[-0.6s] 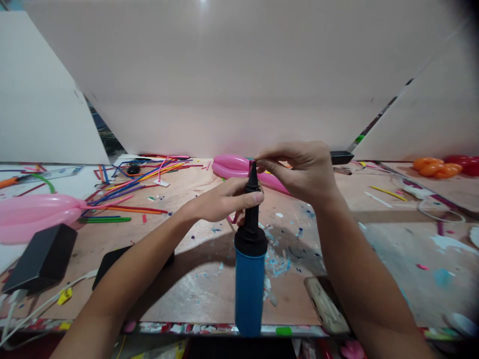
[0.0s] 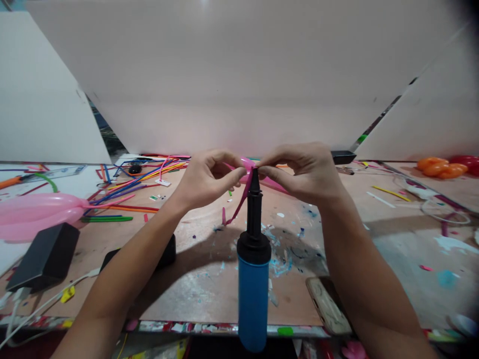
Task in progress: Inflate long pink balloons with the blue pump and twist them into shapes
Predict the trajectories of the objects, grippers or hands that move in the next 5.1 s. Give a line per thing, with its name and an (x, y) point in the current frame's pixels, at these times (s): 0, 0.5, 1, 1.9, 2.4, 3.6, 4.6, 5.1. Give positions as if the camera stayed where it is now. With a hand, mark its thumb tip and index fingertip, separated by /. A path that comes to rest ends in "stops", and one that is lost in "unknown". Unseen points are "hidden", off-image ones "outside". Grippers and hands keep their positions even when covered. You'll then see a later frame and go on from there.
long pink balloon: (240, 203) (230, 210) (235, 210) (251, 167) (225, 214) (228, 215) (253, 172) (252, 178)
left hand: (251, 171)/(244, 173) (247, 173)/(252, 166) (244, 176)/(248, 169) (247, 181)/(244, 177) (250, 180)/(243, 173) (255, 177)/(238, 177) (248, 185)/(221, 197) (236, 196)/(220, 199)
right hand: (257, 169)/(254, 172) (254, 171)/(251, 171) (256, 169)/(249, 170) (256, 172)/(264, 162) (254, 177)/(261, 175) (262, 177)/(271, 180) (270, 188)/(275, 191) (271, 190)/(275, 202)

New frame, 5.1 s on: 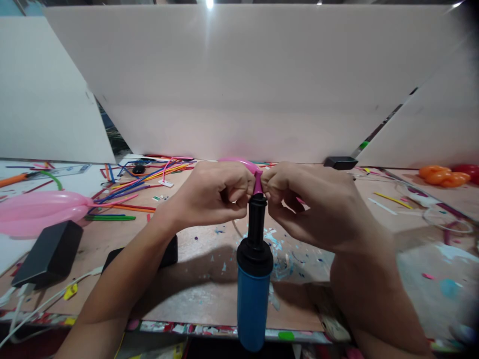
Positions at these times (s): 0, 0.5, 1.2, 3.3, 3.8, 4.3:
blue hand pump: (254, 277) (250, 271) (223, 198) (222, 207) (214, 213) (207, 232)
long pink balloon: (257, 182) (236, 219) (198, 135) (164, 121) (159, 129) (155, 134)
left hand: (241, 199)/(227, 201) (259, 182)/(255, 204) (204, 137)/(201, 140) (206, 142)/(202, 146) (204, 148)/(201, 151) (203, 152)/(200, 153)
right hand: (275, 195)/(280, 206) (263, 190)/(259, 190) (224, 174)/(213, 195) (216, 185)/(209, 197) (215, 188)/(207, 202) unknown

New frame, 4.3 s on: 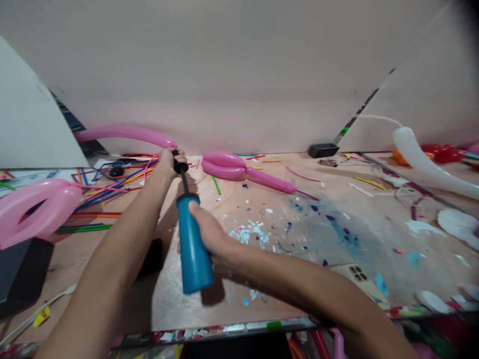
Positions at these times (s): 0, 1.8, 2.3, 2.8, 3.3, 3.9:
blue hand pump: (192, 234) (237, 203) (256, 206) stops
long pink balloon: (126, 132) (132, 113) (147, 83) (144, 97) (115, 166) (143, 175)
left hand: (185, 149)/(181, 151) (194, 154)/(194, 159) (242, 188)/(236, 199) (237, 180)/(238, 178) (231, 191)/(225, 193) (221, 170)/(226, 176)

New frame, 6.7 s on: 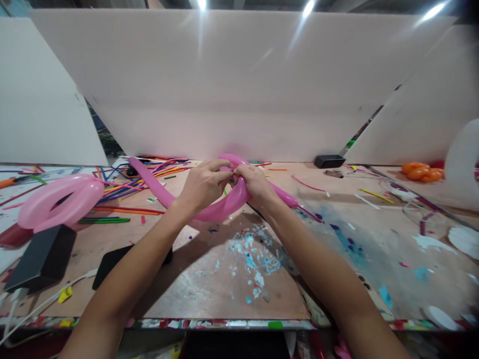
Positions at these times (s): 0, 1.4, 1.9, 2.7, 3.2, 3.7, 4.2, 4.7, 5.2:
long pink balloon: (171, 202) (167, 240) (158, 237) (163, 246) (140, 204) (141, 216) (153, 171) (168, 180) (166, 186)
left hand: (231, 175)/(236, 176) (227, 171)/(231, 174) (228, 171)/(232, 171) (228, 177)/(233, 181) (233, 191)/(237, 180) (216, 172)/(215, 173) (219, 200)/(217, 186) (225, 197)/(227, 181) (219, 178)/(214, 164)
right hand: (233, 170)/(241, 178) (233, 170)/(241, 178) (232, 170)/(239, 181) (230, 179)/(241, 186) (246, 162)/(243, 166) (216, 251)/(207, 216) (245, 194)/(240, 192) (244, 203)/(243, 194) (255, 151)/(255, 160)

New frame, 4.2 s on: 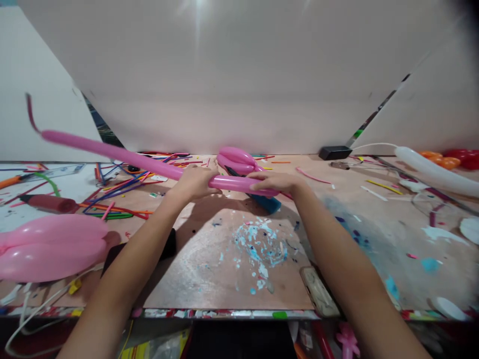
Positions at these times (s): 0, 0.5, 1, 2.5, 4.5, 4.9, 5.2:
long pink balloon: (153, 166) (169, 174) (167, 181) (181, 112) (208, 108) (259, 115) (241, 131)
left hand: (221, 193)/(218, 179) (227, 191)/(229, 175) (221, 172)/(216, 157) (208, 145)/(213, 148) (226, 181)/(231, 171) (231, 194)/(236, 186) (223, 189)/(230, 192)
right hand: (248, 188)/(242, 185) (247, 196)/(246, 188) (258, 142)/(257, 152) (219, 172)/(219, 159) unknown

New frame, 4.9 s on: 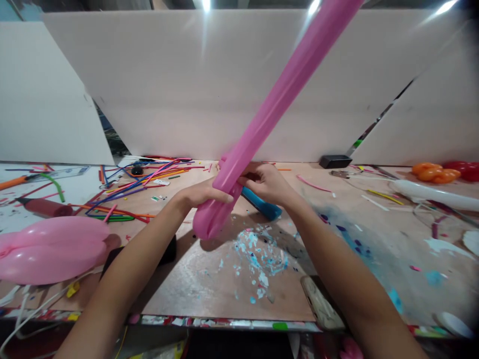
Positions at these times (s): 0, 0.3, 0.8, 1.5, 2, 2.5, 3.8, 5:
long pink balloon: (262, 125) (244, 139) (287, 173) (292, 245) (285, 238) (199, 135) (211, 122) (193, 107)
left hand: (234, 200)/(238, 192) (226, 194)/(232, 198) (220, 208)/(224, 202) (235, 201)/(241, 184) (236, 194)/(237, 175) (224, 159)/(229, 167) (234, 154)/(227, 157) (235, 150)/(227, 155)
right hand: (239, 179)/(233, 181) (235, 183)/(229, 184) (236, 191)/(229, 192) (230, 179)/(241, 182) (230, 180)/(230, 181) (225, 165)/(226, 170) (232, 156)/(230, 159) (235, 155)/(232, 159)

